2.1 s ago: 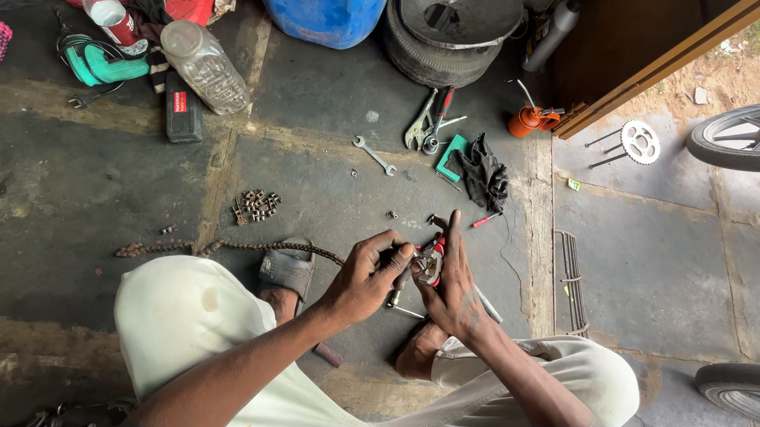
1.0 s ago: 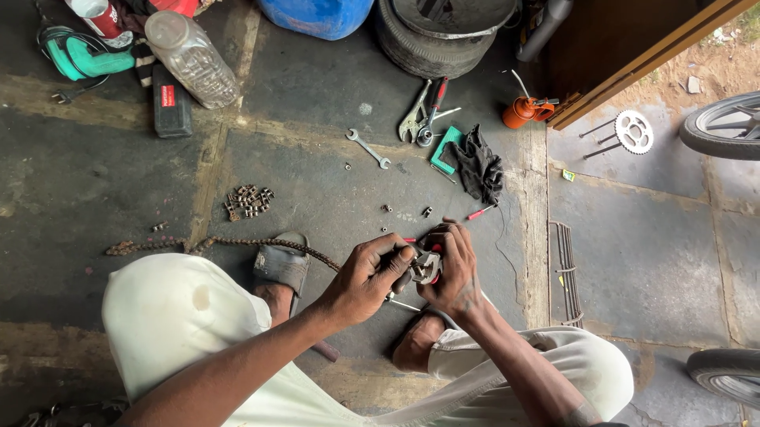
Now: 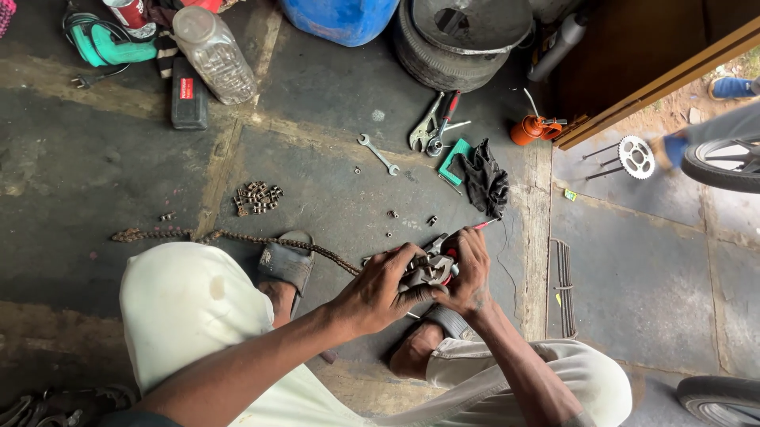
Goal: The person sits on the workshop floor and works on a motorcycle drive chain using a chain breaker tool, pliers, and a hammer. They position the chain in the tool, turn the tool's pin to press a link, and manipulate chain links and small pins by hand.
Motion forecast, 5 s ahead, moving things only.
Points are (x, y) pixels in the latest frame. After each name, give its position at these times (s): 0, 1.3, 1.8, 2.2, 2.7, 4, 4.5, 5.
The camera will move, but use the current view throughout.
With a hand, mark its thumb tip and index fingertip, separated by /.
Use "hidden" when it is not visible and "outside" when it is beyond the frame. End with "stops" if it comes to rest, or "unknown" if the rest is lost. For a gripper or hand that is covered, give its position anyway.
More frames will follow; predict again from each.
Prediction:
motorcycle drive chain: (271, 241) (270, 236) (263, 231) (267, 235) (267, 233) (253, 237) (259, 235) (260, 235)
large red-handled combination pliers: (442, 268) (448, 275) (428, 289) (411, 304) (406, 304) (402, 300) (401, 303) (404, 306)
left hand: (441, 295)/(421, 264) (432, 279)/(411, 259) (409, 251)/(394, 255) (386, 244)/(385, 257) (387, 236)/(384, 231) (376, 238)/(382, 231) (377, 241)/(386, 236) (381, 246)/(388, 239)
right hand: (425, 294)/(453, 251) (439, 265)/(437, 264) (414, 295)/(411, 286) (402, 307)/(393, 309) (404, 315)/(389, 321) (423, 316)/(396, 312) (422, 320)/(394, 319) (425, 359)/(389, 309)

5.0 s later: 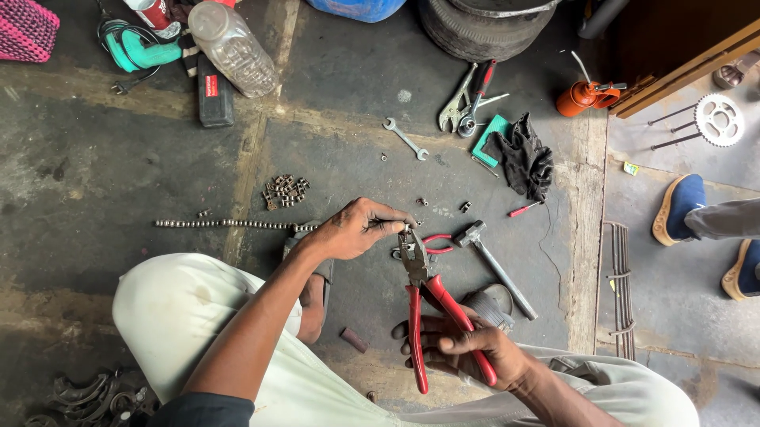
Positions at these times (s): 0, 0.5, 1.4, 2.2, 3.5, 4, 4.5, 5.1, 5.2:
large red-handled combination pliers: (426, 291) (427, 292) (436, 281) (422, 275) (404, 250) (409, 250) stops
left hand: (402, 230)/(411, 222) (403, 232)/(411, 224) (408, 218)/(397, 205) (449, 293)/(433, 304) (441, 242)/(416, 268) (450, 261)/(421, 274) (448, 266)/(420, 273) (443, 265)/(434, 275) (444, 264)/(434, 273)
right hand: (445, 345)/(414, 293) (451, 363)/(412, 302) (473, 353)/(421, 312) (421, 321)/(419, 314) (392, 312)/(409, 269) (398, 310)/(415, 269) (398, 307)/(413, 275) (397, 301)/(417, 271) (398, 300)/(423, 266)

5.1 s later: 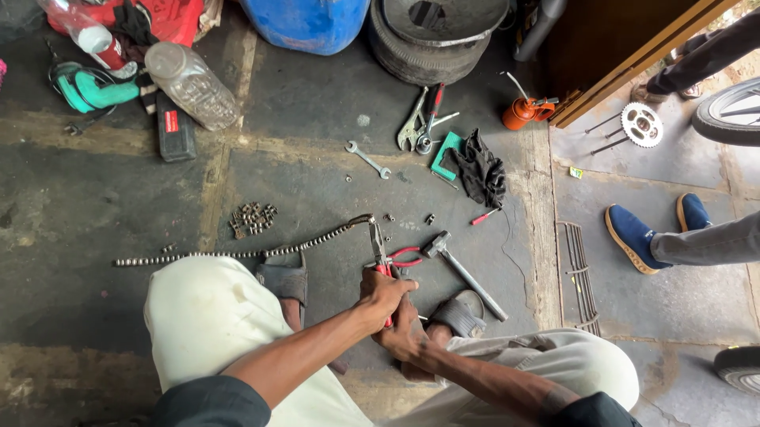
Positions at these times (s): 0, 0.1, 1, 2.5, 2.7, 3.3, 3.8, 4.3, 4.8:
motorcycle drive chain: (254, 254) (254, 250) (245, 259) (263, 247) (265, 244) (262, 248) (268, 233) (270, 230) (275, 239)
large red-handled combination pliers: (384, 270) (382, 268) (442, 299) (417, 292) (416, 289) (415, 297) (422, 286) (424, 284) (416, 297)
left hand: (415, 283)/(407, 293) (415, 282)/(407, 291) (388, 244)/(398, 234) (389, 242)/(387, 228) (390, 244)/(384, 234) (386, 259)/(387, 247) (376, 253)/(388, 233) (374, 254)/(388, 228) (371, 237)/(365, 239)
right hand: (373, 324)/(390, 292) (374, 322)/(395, 287) (502, 380)/(449, 337) (451, 347)/(406, 301) (446, 344)/(404, 306) (437, 348)/(410, 319) (444, 359)/(421, 319) (445, 365)/(428, 318) (452, 380)/(418, 324)

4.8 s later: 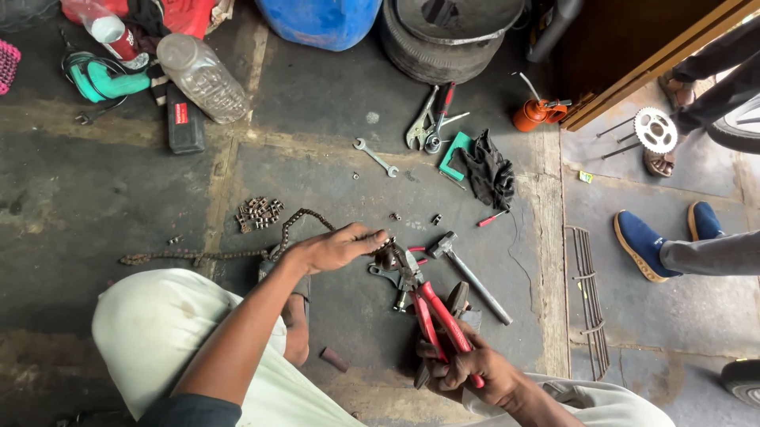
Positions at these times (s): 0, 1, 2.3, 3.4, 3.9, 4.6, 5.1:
motorcycle drive chain: (285, 235) (268, 229) (268, 225) (269, 232) (259, 255) (257, 249) (256, 247)
large red-handled combination pliers: (425, 299) (427, 301) (425, 308) (438, 330) (423, 304) (417, 308) (429, 293)
left hand: (381, 236)/(375, 236) (393, 265)/(398, 247) (397, 274)/(391, 261) (404, 326)/(400, 288) (391, 292)/(382, 256) (389, 263)/(386, 245) (374, 242)/(382, 241)
right hand: (459, 385)/(427, 327) (441, 372)/(416, 320) (420, 348)/(424, 317) (430, 338)/(423, 334) (427, 339)/(432, 305) (416, 345)/(413, 336) (425, 315)/(421, 323)

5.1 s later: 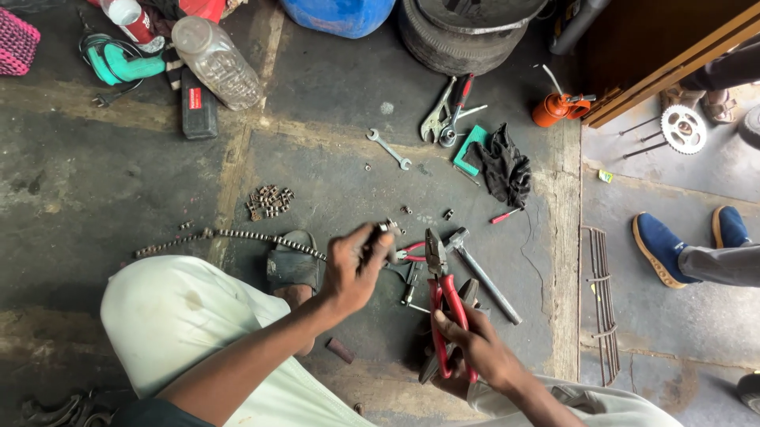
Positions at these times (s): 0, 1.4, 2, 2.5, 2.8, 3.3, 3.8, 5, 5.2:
motorcycle drive chain: (271, 238) (268, 231) (239, 237) (261, 216) (255, 227) (249, 246) (264, 242) stops
large red-handled combination pliers: (443, 289) (344, 277) stops
metal chain breaker tool: (410, 281) (410, 281) (410, 281) (431, 269) (445, 262) (468, 249) (452, 263) (443, 275) (441, 278)
left hand: (390, 236)/(397, 235) (393, 220)/(394, 232) (404, 230)/(402, 225) (423, 230)/(423, 211) (435, 241)/(439, 215) (440, 251)/(434, 227) (426, 271)/(429, 259) (430, 270)/(428, 260) (430, 270)/(426, 266)

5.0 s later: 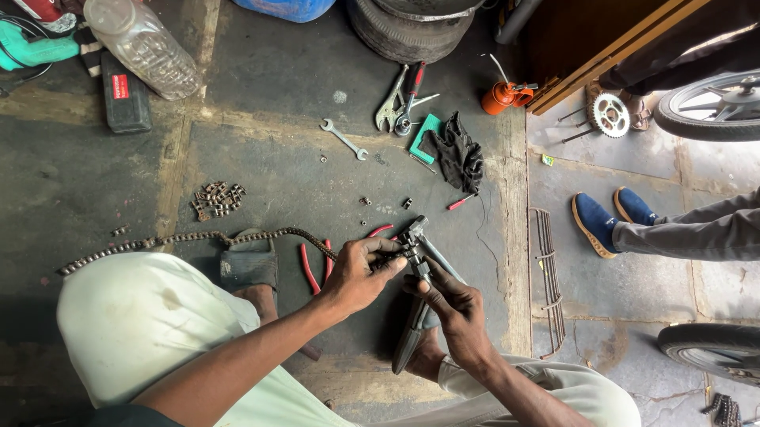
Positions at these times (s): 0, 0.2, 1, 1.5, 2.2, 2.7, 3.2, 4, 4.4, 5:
metal chain breaker tool: (419, 266) (417, 269) (412, 269) (409, 271) (412, 269) (405, 263) (412, 270) (406, 263) (408, 249) (413, 260)
left hand: (404, 261)/(401, 252) (404, 262)/(399, 258) (406, 257)/(410, 227) (402, 254)/(406, 238) (401, 259)/(390, 233) (401, 257)/(390, 231) (397, 260)/(389, 232) (395, 248)/(379, 218) (387, 237)/(370, 208) (396, 251)/(381, 215)
right hand: (422, 289)/(423, 261) (420, 292)/(422, 264) (411, 295)/(419, 260) (415, 295)/(417, 257) (414, 294)/(421, 257) (411, 291)/(415, 261) (410, 287)/(419, 259) (411, 288)/(411, 263) (413, 304)/(425, 256) (438, 258)/(422, 263)

